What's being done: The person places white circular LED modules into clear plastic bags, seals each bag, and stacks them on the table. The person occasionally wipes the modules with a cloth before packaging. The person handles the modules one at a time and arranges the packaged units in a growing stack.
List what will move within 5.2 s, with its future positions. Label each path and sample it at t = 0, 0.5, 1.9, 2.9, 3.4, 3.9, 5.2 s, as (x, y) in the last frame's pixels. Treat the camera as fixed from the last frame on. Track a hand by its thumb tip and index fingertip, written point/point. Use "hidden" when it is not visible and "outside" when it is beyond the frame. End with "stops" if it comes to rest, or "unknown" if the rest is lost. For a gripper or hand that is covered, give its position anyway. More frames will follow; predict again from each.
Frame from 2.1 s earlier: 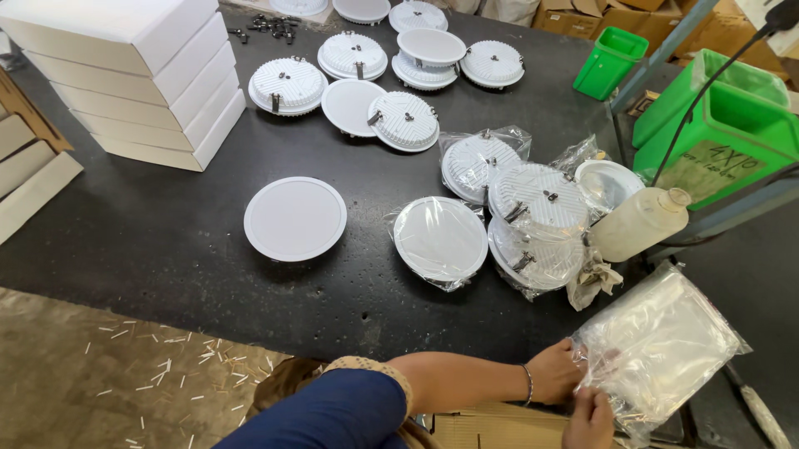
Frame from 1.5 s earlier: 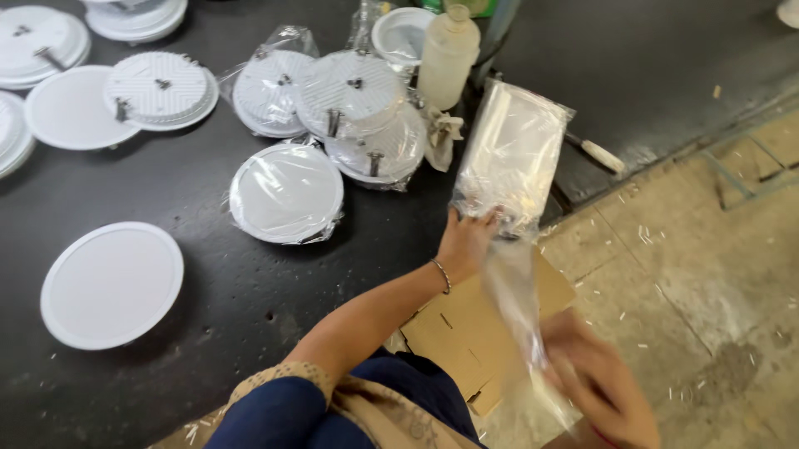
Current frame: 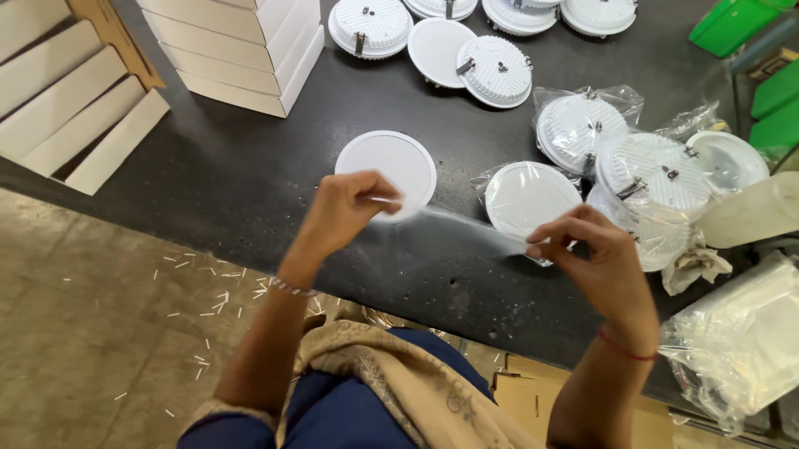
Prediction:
white round LED module: (386, 173) (386, 173) (386, 173) (386, 173) (386, 173) (384, 171) (384, 200)
clear plastic bag: (456, 239) (382, 222) (320, 239) (269, 209) (235, 182) (241, 183) (313, 160)
left hand: (394, 203)/(398, 196) (346, 172)/(339, 166) (279, 157)/(310, 146) (210, 181)/(218, 182) (268, 192)/(198, 148) (288, 206)/(292, 184) (373, 203)/(371, 179)
right hand: (537, 249)/(539, 229) (406, 195)/(416, 181) (351, 234)/(325, 204) (287, 225)/(302, 154) (295, 247)/(302, 184) (354, 213)/(356, 177) (427, 211)/(414, 205)

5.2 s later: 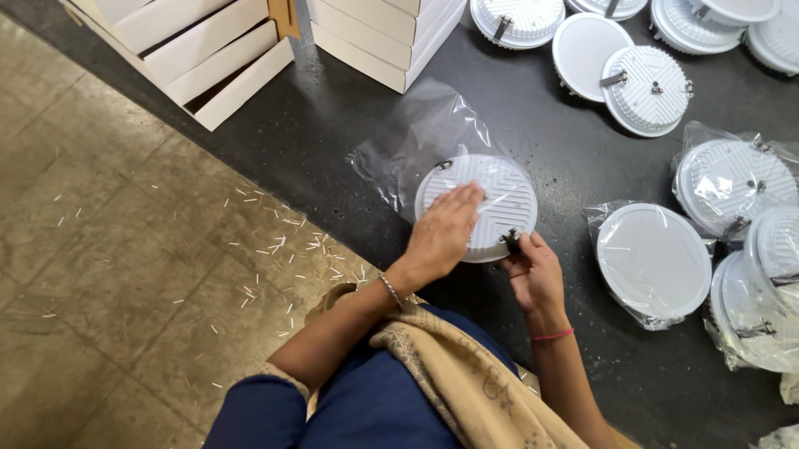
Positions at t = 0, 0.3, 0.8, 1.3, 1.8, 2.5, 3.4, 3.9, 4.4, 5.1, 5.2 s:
white round LED module: (477, 207) (453, 200) (448, 190) (466, 181) (462, 265) (480, 273) (469, 275) (471, 275) (584, 211) (657, 250) (665, 250)
clear plastic bag: (424, 152) (455, 196) (457, 203) (498, 180) (473, 248) (486, 265) (475, 270) (477, 272) (584, 208) (655, 245) (661, 248)
left hand: (475, 214)/(478, 187) (514, 253)/(522, 217) (399, 234)/(430, 195) (441, 199)/(446, 165) (458, 220)/(463, 216) (491, 227)/(491, 211) (488, 233)/(492, 221) (460, 231)/(484, 234) (442, 194)/(461, 156) (493, 197)/(504, 175) (511, 160)/(510, 137)
right hand: (524, 234)/(511, 222) (511, 226)/(495, 217) (495, 216)/(483, 206) (647, 204)/(624, 194) (503, 238)/(489, 221) (499, 229)/(494, 204) (495, 225)/(485, 221) (485, 254)/(494, 244) (589, 284)/(604, 280) (636, 267)/(643, 256) (623, 212)/(634, 196)

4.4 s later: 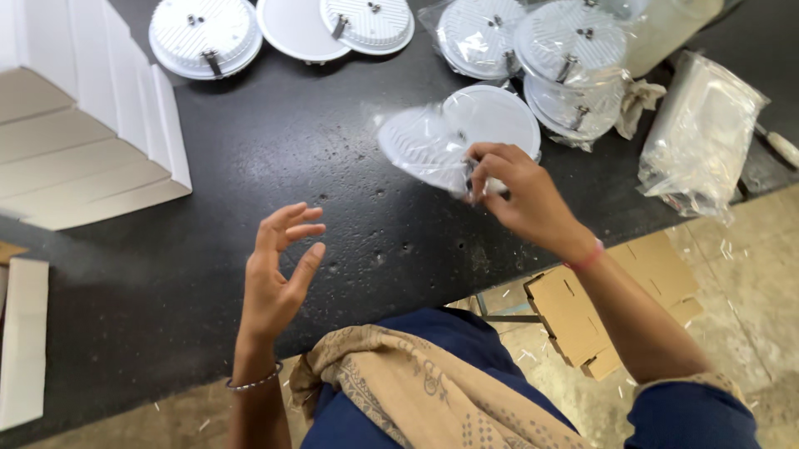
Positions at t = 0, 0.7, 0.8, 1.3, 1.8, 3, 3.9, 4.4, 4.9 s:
white round LED module: (428, 150) (494, 121) stops
clear plastic bag: (426, 147) (490, 119) stops
white round LED module: (300, 25) (300, 25) (300, 25) (302, 12) (316, 79) (259, 228) (279, 213) stops
white round LED module: (367, 17) (367, 17) (367, 17) outside outside (383, 178) stops
crumpled off-white cloth: (638, 106) (638, 106) (638, 106) (638, 106) (638, 106) (615, 97) (442, 157) (285, 159) (315, 234)
left hand: (321, 246)/(303, 205) (360, 196)/(350, 173) (343, 154)/(325, 137) (301, 35)/(289, 48) (302, 110)/(294, 120) (257, 294)/(189, 284) (246, 263)/(222, 258) (267, 257)/(234, 233) (247, 256)/(234, 235)
right hand: (481, 199)/(487, 188) (494, 147)/(491, 136) (451, 117)/(447, 100) (379, 52)/(371, 3) (418, 12)/outside (608, 122)/(642, 76) (456, 162)/(444, 147) (284, 183)/(270, 160) (338, 234)/(298, 237)

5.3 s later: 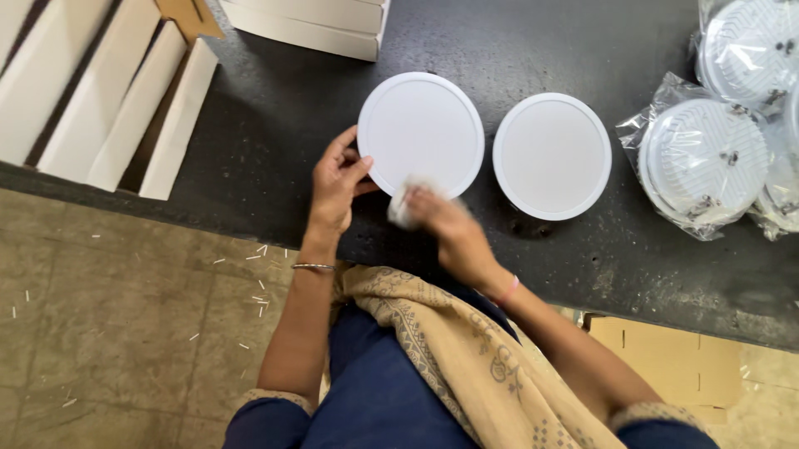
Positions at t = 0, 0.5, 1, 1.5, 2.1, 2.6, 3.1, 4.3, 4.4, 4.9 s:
white round LED module: (552, 156) (552, 156) (549, 156) (551, 158) (550, 152) (579, 108) stops
crumpled off-white cloth: (412, 205) (573, 193) (555, 96) (563, 189) (522, 245) (516, 228) (517, 213) (524, 205) (516, 199) (511, 3)
left hand: (370, 159)/(362, 129) (488, 187)/(466, 144) (501, 192)/(481, 146) (492, 179)/(484, 146) (489, 173)/(482, 142) outside outside outside outside outside
right hand: (442, 224)/(410, 203) (584, 222)/(580, 189) (566, 125)/(560, 85) (593, 215)/(572, 192) (545, 274)/(526, 248) (539, 255)/(522, 229) (541, 238)/(525, 213) (553, 232)/(534, 204) (549, 224)/(527, 197) (532, 16)/outside

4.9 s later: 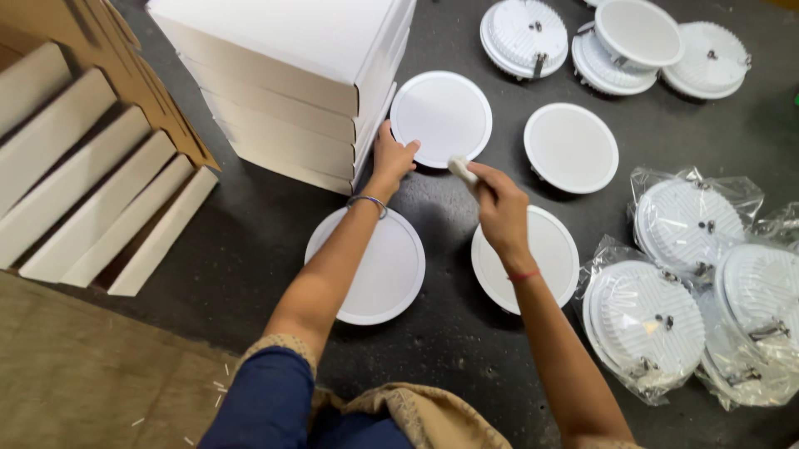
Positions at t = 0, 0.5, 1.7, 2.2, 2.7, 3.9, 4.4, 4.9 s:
white round LED module: (571, 147) (571, 147) (571, 147) (574, 149) (568, 149) (585, 166) stops
white round LED module: (441, 118) (446, 122) (453, 138) stops
crumpled off-white cloth: (463, 171) (472, 149) (560, 176) (591, 140) (534, 200) (768, 411) stops
left hand: (416, 146)/(391, 121) (425, 148)/(396, 116) (469, 165)/(469, 140) (528, 160)/(526, 132) (517, 149)/(520, 126) (534, 378)/(540, 370) outside/(649, 443) (604, 427)/(596, 413)
right hand: (482, 181)/(472, 164) (491, 161)/(481, 146) (575, 196)/(571, 166) (598, 144)/(615, 110) (558, 207)/(539, 191) (743, 441)/(782, 446) outside outside

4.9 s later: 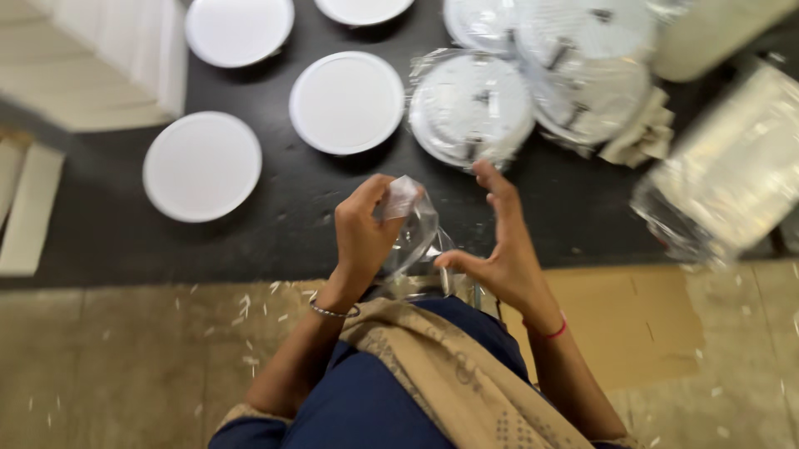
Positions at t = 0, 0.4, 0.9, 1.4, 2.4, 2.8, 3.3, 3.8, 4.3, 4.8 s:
white round LED module: (202, 166) (202, 166) (202, 166) (202, 166) (202, 166) (202, 166) (202, 166) (202, 166) (221, 156) (223, 148)
clear plastic bag: (412, 237) (285, 212) (256, 235) (236, 229) (254, 214) (257, 170) (117, 220) (93, 240) (114, 230) (120, 232)
left hand: (413, 194)/(401, 185) (235, 162)/(236, 171) (174, 222)/(59, 190) (170, 206)/(155, 201) (136, 195)/(158, 197) (302, 218)/(314, 210) (170, 292)/(144, 298) (102, 241)/(93, 216) (142, 203)/(133, 182) (137, 192)/(135, 174)
right hand: (436, 261)/(482, 169) (369, 281)/(352, 185) (279, 192)/(272, 185) (275, 170)/(274, 163) (293, 154)/(287, 176) (282, 158)/(261, 99) (177, 165)/(157, 131) (237, 193)/(226, 182) (235, 210)/(213, 178) (229, 183)/(207, 151)

